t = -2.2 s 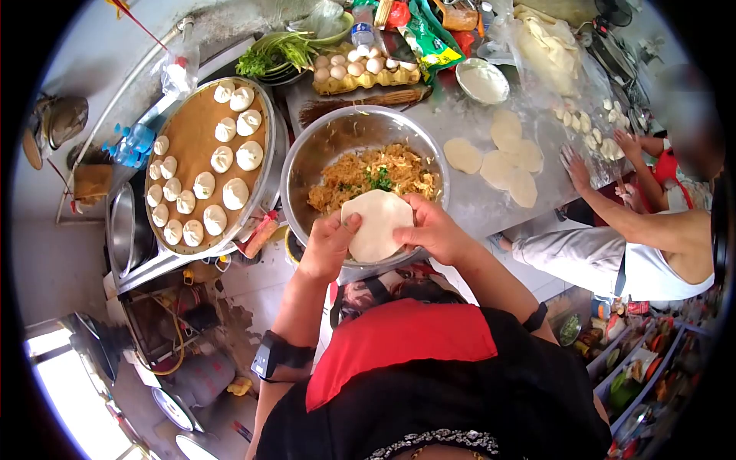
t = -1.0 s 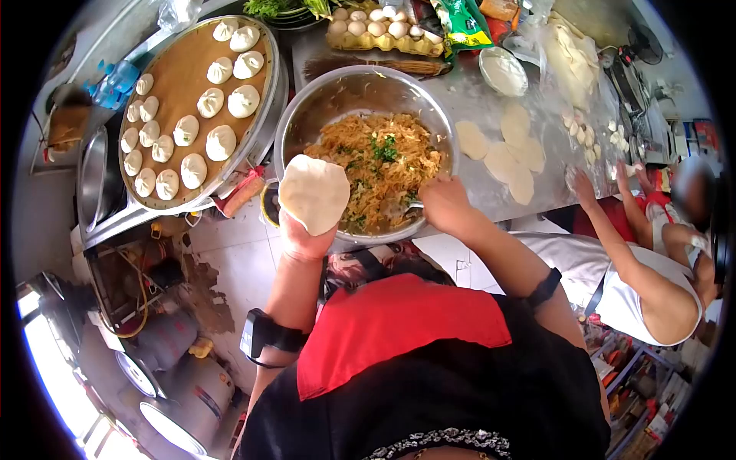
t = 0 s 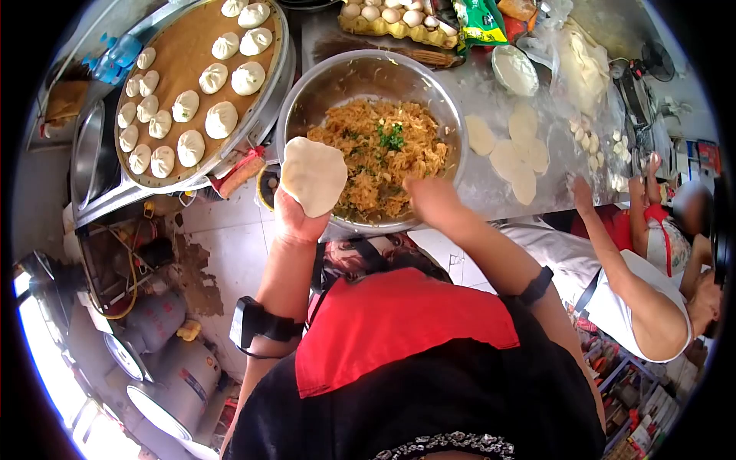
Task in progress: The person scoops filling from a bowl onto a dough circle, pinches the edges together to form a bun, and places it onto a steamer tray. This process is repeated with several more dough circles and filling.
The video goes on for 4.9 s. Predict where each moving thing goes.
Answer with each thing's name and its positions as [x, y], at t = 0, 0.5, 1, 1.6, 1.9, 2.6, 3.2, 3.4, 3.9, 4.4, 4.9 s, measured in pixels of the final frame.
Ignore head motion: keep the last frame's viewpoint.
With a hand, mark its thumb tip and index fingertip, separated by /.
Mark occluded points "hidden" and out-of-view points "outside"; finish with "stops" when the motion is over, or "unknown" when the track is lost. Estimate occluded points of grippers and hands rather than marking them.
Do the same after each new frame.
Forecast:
dough circle for a filled bun: [313, 175] [300, 178] [325, 180] [350, 169] [319, 164] [317, 165] [299, 165] [292, 166] [291, 165] [292, 174] [300, 177]
metal spoon: [398, 191] [402, 187] [407, 183] [414, 149] [418, 200] [396, 203] [389, 145] [397, 140] [359, 148] [415, 167] [401, 182]
left hand: [290, 165]/[303, 146] [276, 169]/[288, 149] [297, 164]/[322, 152] [324, 157]/[347, 141] [294, 155]/[315, 139] [293, 153]/[314, 138] [271, 153]/[293, 138] [265, 158]/[286, 140] [262, 154]/[285, 138] [266, 159]/[292, 146] [283, 162]/[304, 152]
right hand: [417, 195]/[415, 191] [401, 205]/[398, 200] [431, 189]/[426, 187] [440, 179]/[437, 167] [432, 206]/[429, 203] [418, 206]/[414, 201] [415, 162]/[408, 150] [417, 162]/[412, 156] [384, 166]/[378, 160] [441, 188]/[434, 177] [428, 201]/[423, 192]

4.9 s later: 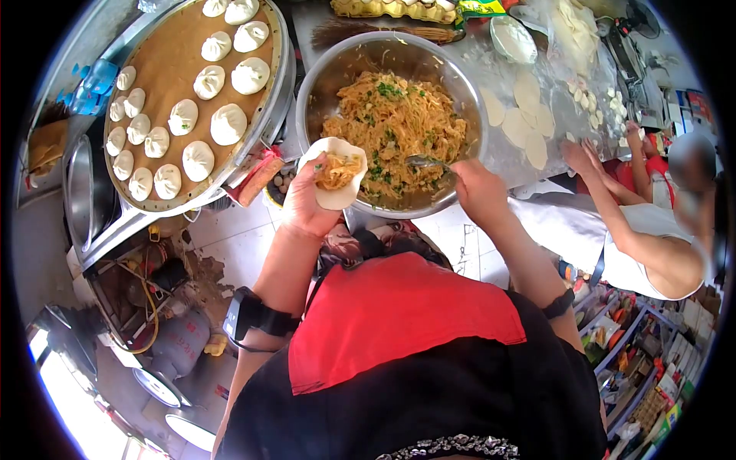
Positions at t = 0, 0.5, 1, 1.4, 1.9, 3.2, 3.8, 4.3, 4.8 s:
dough circle for a filled bun: [335, 172] [328, 178] [370, 164] [376, 163] [376, 156] [436, 177] [445, 168] [450, 171] [451, 177]
metal spoon: [434, 163] [429, 190] [400, 155] [412, 146] [418, 145] hidden hidden hidden hidden
left hand: [316, 159]/[333, 145] [304, 171]/[321, 154] [344, 144]/[364, 130] [343, 141]/[371, 129] [353, 137]/[371, 125] [435, 186]/[442, 169] [441, 173]/[440, 155] [456, 175]/[447, 147] [447, 177]/[446, 160]
right hand: [463, 179]/[457, 171] [452, 195]/[444, 189] [437, 192]/[427, 173] [448, 194]/[439, 173] [452, 187]/[447, 167] [458, 177]/[454, 162] [459, 167]/[456, 163] [475, 153]/[466, 155] [466, 177]/[462, 170]

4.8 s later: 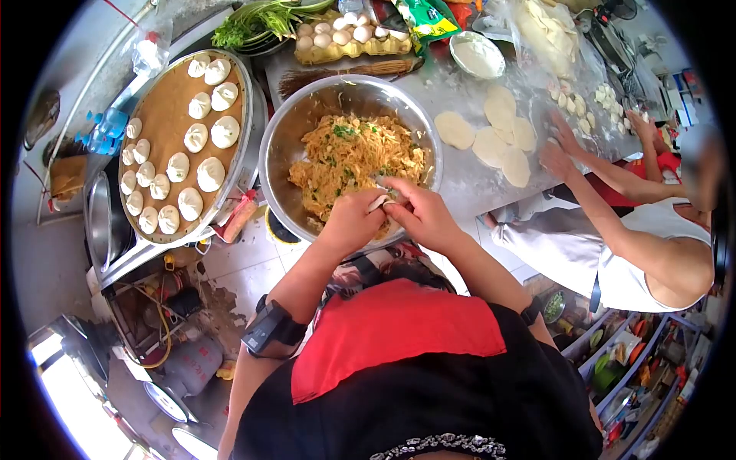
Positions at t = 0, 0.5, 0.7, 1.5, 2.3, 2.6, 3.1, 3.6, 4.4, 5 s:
dough circle for a filled bun: [383, 208] [378, 205] [381, 209] [390, 203] [395, 196] [399, 195] [405, 194] [408, 211] [351, 218] [200, 218]
left hand: [381, 208]/[384, 193] [376, 200]/[382, 183] [377, 206]/[385, 192] [384, 205]/[384, 181] [364, 163]/[401, 174] [369, 147]/[414, 168] [367, 144]/[420, 159] [378, 161]/[423, 177] [322, 178]/[369, 181] [181, 195]/[193, 197]
right hand: [390, 208]/[390, 200] [395, 203]/[396, 194] [392, 209]/[392, 201] [400, 202]/[401, 195] [410, 193]/[412, 187] [411, 196]/[409, 185] [419, 184]/[416, 181] [421, 207]/[419, 201] [365, 223]/[357, 210] [179, 231]/[171, 189]

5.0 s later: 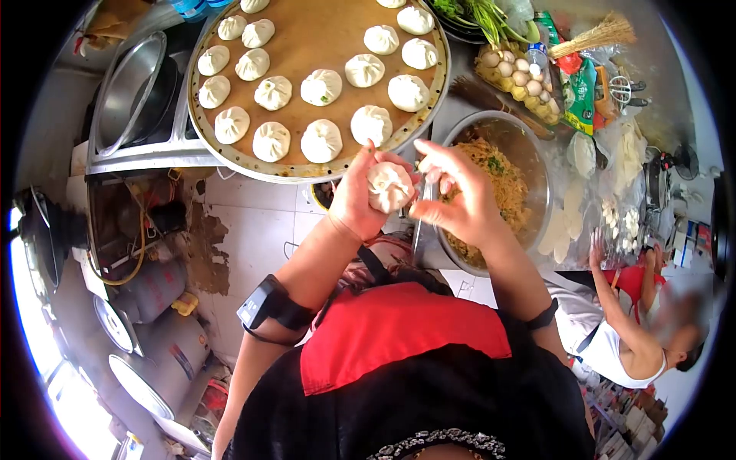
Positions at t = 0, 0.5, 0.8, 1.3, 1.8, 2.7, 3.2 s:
dough circle for a filled bun: [389, 186] [365, 150] [371, 138] [378, 132] [378, 139] [385, 121] [325, 27]
left hand: [365, 140]/[394, 158] [332, 110]/[368, 123] [339, 106]/[370, 113] [342, 112]/[379, 109] [337, 113]/[384, 115] [421, 158]/[391, 90] [346, 34]/[328, 21]
right hand: [411, 209]/[422, 148] [385, 156]/[386, 142] [388, 148]/[393, 125] [391, 142]/[399, 127] [394, 143]/[396, 135] [459, 109]/[399, 106] [469, 140]/[435, 133]

